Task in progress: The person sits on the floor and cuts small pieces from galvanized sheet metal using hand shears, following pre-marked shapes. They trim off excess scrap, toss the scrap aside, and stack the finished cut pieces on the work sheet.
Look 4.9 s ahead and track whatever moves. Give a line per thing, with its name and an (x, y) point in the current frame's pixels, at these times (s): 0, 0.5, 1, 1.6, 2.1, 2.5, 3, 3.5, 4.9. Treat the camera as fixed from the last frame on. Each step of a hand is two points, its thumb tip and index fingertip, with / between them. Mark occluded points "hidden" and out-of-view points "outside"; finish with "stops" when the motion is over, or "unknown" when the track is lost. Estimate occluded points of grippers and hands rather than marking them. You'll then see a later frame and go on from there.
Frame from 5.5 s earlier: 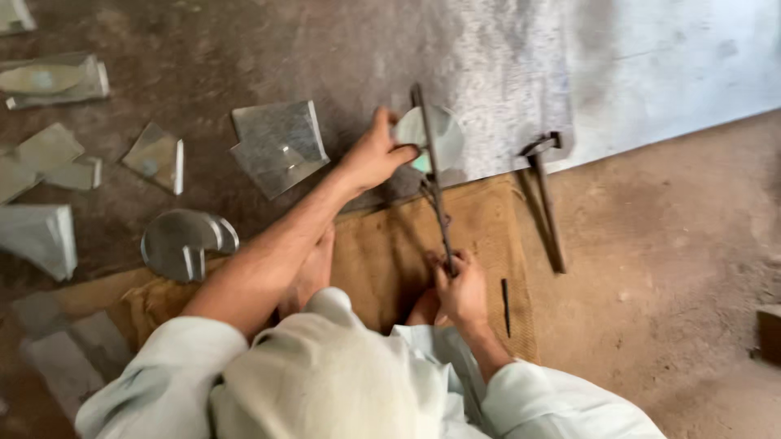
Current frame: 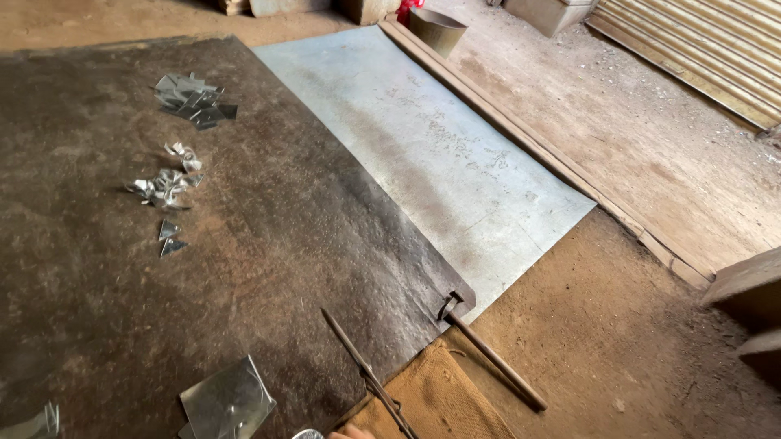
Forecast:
long iron hand shears: (376, 384) (376, 384) (376, 384) (373, 388) (378, 388) (378, 385) (375, 388) (360, 381) (388, 390)
sheet metal blank marked with a circle: (227, 398) (227, 398) (227, 398) (227, 398) (227, 398) (231, 397) (261, 305) outside (286, 332)
right hand: outside outside (283, 386)/(279, 378) (379, 412)/(386, 386) (380, 421)/(389, 398) (387, 419)/(390, 406) (380, 422)/(388, 401) outside/(353, 422) outside

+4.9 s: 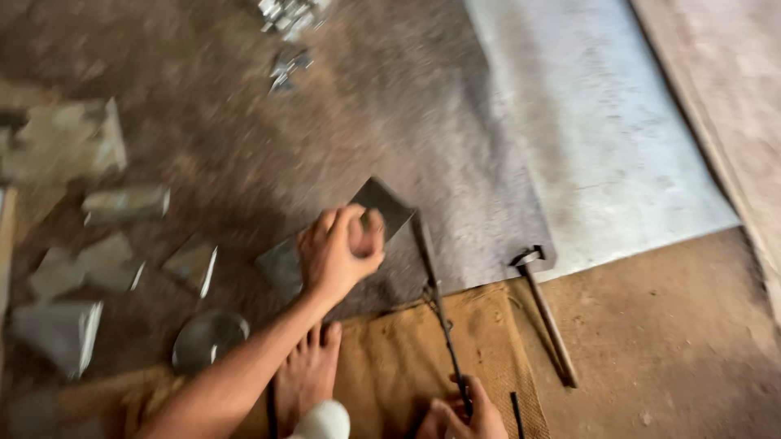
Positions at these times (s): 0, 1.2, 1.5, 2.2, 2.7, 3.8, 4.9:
sheet metal blank marked with a circle: (378, 212) (399, 265) (400, 268) (401, 261) (404, 263) (407, 263) (407, 268)
left hand: (379, 255)/(361, 214) (419, 306)/(398, 270) (422, 311)/(399, 276) (416, 309)/(403, 274) (408, 314)/(403, 277) (404, 298)/(411, 266) (393, 298)/(409, 275)
right hand: (440, 393)/(460, 373) (460, 396)/(452, 391) (448, 400)/(448, 395) (441, 396)/(448, 390) (451, 397)/(456, 398) (449, 399)/(453, 392) (453, 403)/(456, 399)

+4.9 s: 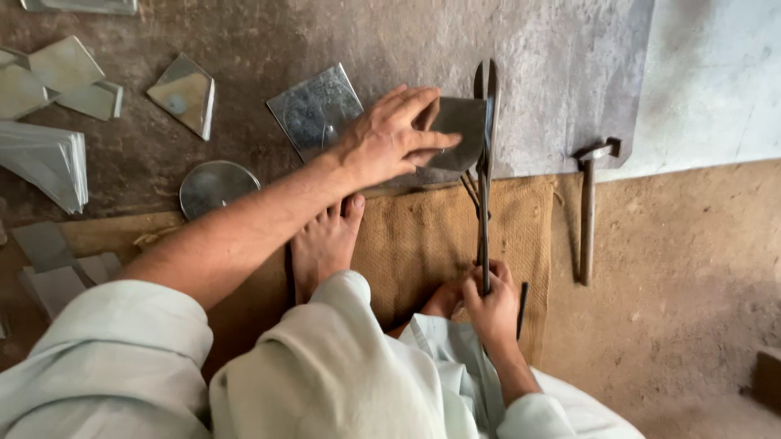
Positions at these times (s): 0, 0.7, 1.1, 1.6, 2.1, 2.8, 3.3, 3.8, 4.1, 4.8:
left hand: (428, 166)/(453, 143) (425, 164)/(457, 151) (420, 143)/(457, 146) (420, 129)/(462, 140) (452, 144)/(436, 138) (450, 141)/(433, 126) (452, 133)/(426, 111) (459, 143)/(443, 136) (458, 140)/(433, 138) (462, 152)/(444, 126)

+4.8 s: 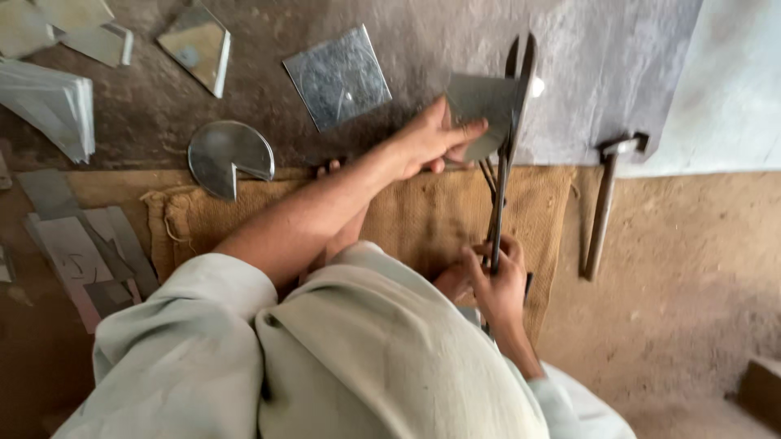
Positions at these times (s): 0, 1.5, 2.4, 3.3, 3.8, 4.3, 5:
long iron hand shears: (504, 171) (500, 175) (504, 173) (504, 179) (503, 176) (495, 167) (484, 156)
sheet metal blank marked with a circle: (482, 115) (473, 123) (473, 123) (472, 126) (471, 130) (463, 121) (434, 126)
curled metal scrap: (536, 87) (536, 87) (536, 87) (536, 87) (536, 87) (536, 87) (540, 58)
left hand: (485, 130)/(468, 102) (475, 143)/(473, 102) (469, 145)/(470, 97) (465, 129)/(445, 120) (462, 128)/(441, 100) (462, 121)/(446, 105) (427, 131)/(419, 111)
right hand: (469, 253)/(475, 253) (475, 261)/(479, 256) (472, 262)/(477, 263) (472, 257)/(477, 263) (473, 258)/(477, 259) (477, 251)/(498, 228) (475, 238)/(485, 238)

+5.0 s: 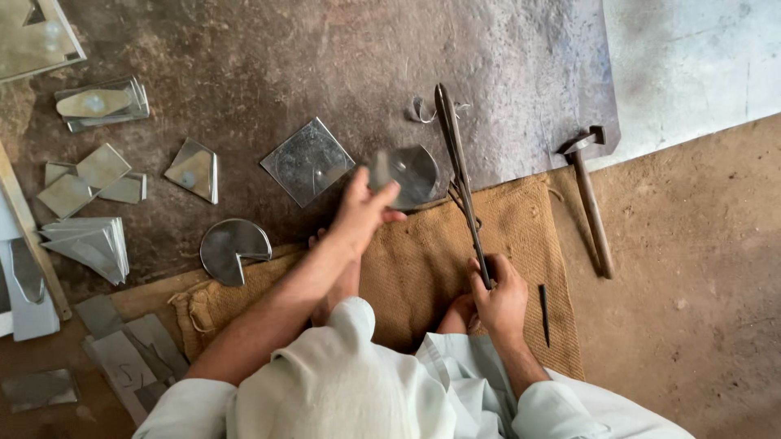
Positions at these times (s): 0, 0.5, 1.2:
long iron hand shears: (465, 189) (466, 189) (460, 210)
sheet metal blank marked with a circle: (404, 177) (347, 9) (349, 170)
left hand: (398, 183)/(389, 168) (348, 36)/outside (333, 162)/(324, 150)
right hand: (472, 266)/(482, 264) (477, 266)/(483, 260) (583, 195)/(592, 186)

